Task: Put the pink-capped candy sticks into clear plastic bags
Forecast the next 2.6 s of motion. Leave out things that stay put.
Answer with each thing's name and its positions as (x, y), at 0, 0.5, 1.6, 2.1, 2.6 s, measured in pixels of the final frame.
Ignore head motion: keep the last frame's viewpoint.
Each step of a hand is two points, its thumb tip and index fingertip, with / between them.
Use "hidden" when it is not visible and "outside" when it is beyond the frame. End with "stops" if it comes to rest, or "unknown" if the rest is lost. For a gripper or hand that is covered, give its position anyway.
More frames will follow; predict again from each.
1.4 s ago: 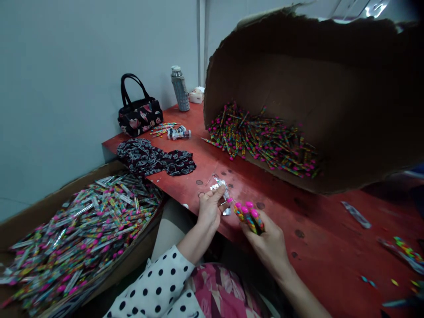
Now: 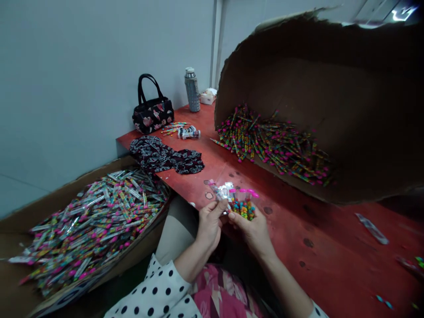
bunch of pink-capped candy sticks: (244, 206) (266, 203) (251, 191) (251, 216) (268, 216)
clear plastic bag: hidden hidden (240, 205) (238, 197) (247, 202)
left hand: (222, 200)/(223, 203) (238, 204)/(240, 199) (229, 197)/(231, 200) (236, 192)/(235, 195) (259, 212)/(254, 216)
right hand: (232, 213)/(236, 209) (252, 207)/(256, 208) (248, 197)/(251, 197) (242, 224)/(242, 217) (251, 224)/(253, 219)

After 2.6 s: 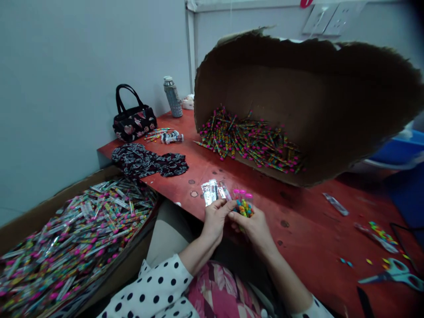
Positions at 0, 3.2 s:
bunch of pink-capped candy sticks: (244, 204) (314, 202)
right hand: (229, 212)/(233, 209) (304, 203)/(302, 204)

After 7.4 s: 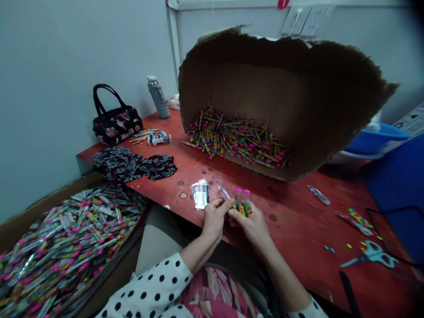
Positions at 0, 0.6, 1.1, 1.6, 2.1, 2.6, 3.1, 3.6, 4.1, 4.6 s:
bunch of pink-capped candy sticks: (243, 203) (246, 207) (243, 200) (231, 186) (231, 182) (227, 215) (230, 216) (234, 219) (241, 211) (239, 210)
left hand: (232, 200)/(229, 204) (234, 205)/(232, 209) (196, 197)/(193, 185) (214, 202)/(218, 194) (213, 199)/(213, 205) (210, 191)/(210, 195) (214, 191)/(215, 195) (215, 192)/(215, 196) (227, 203)/(227, 207) (227, 207)/(225, 210)
right hand: (230, 212)/(234, 208) (229, 214)/(233, 210) (231, 207)/(235, 204) (220, 192)/(225, 193) (219, 191)/(227, 191) (222, 219)/(221, 223) (223, 221)/(223, 226) (226, 222)/(225, 226) (228, 217)/(228, 222) (222, 217)/(229, 218)

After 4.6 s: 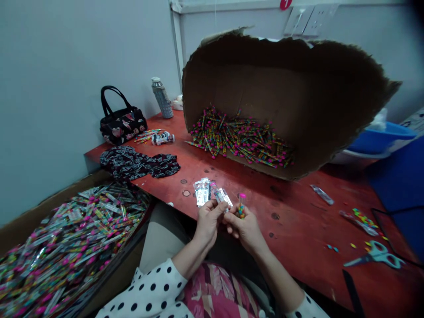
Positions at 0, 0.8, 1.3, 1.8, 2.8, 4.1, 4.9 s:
bunch of pink-capped candy sticks: (241, 207) (228, 190) (234, 188) (234, 217) (236, 214) (238, 215) (222, 201)
left hand: (229, 203)/(227, 206) (213, 200)/(213, 197) (227, 198)/(227, 205) (220, 190)/(219, 194) (221, 191)/(220, 196) (224, 194)/(224, 198) (229, 204)/(225, 209)
right hand: (225, 213)/(231, 214) (228, 194)/(229, 196) (229, 191)/(229, 195) (234, 222)/(231, 214) (239, 221)/(235, 213) (241, 222)/(238, 213) (228, 216)/(234, 215)

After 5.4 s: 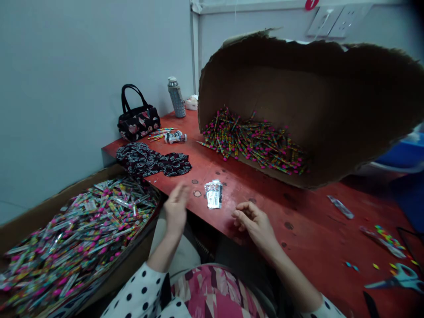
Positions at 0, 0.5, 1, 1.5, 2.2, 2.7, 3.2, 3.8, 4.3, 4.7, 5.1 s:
bunch of pink-capped candy sticks: hidden hidden hidden hidden (233, 157) (230, 163) (223, 168) (251, 165) (235, 201) (233, 202) (235, 196)
clear plastic bag: hidden hidden (228, 192) (217, 188) (195, 184) (195, 182) (195, 186) (199, 183) (200, 181) (207, 184) (216, 185)
left hand: (186, 190)/(187, 182) (219, 197)/(223, 193) (230, 195)/(230, 200) (220, 186)/(219, 193) (199, 183)/(200, 189) (197, 181)/(199, 186) (197, 184)/(199, 189) (202, 183)/(204, 187) (202, 178)/(203, 184) (208, 181)/(209, 187) (221, 191)/(221, 195)
right hand: (235, 211)/(237, 211) (231, 188)/(232, 189) (229, 182)/(231, 179) (253, 149)/(252, 151) (236, 150)/(228, 148) (240, 159)/(239, 160) (228, 167)/(224, 167) (241, 172)/(240, 168) (225, 211)/(229, 213) (222, 212)/(224, 217) (225, 206)/(223, 210)

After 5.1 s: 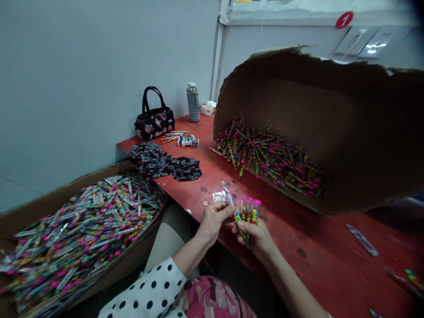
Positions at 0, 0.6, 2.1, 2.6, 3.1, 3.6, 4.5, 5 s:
bunch of pink-capped candy sticks: (248, 214) (245, 215) (249, 199) (251, 205) (247, 229) (249, 229) (258, 218) (259, 212)
clear plastic bag: hidden hidden hidden (229, 203) (228, 195) (227, 194) (190, 192) hidden
left hand: (234, 207)/(233, 210) (227, 208)/(226, 210) (231, 211)/(234, 205) (230, 202)/(228, 207) (230, 196)/(229, 200) (232, 198)/(231, 202) (187, 197)/(199, 194) (225, 206)/(227, 205)
right hand: (237, 224)/(234, 226) (229, 222)/(230, 219) (236, 204)/(240, 204) (239, 214)/(241, 213) (238, 234)/(238, 232) (240, 234)/(240, 232) (241, 220)/(244, 223) (242, 215)/(246, 221)

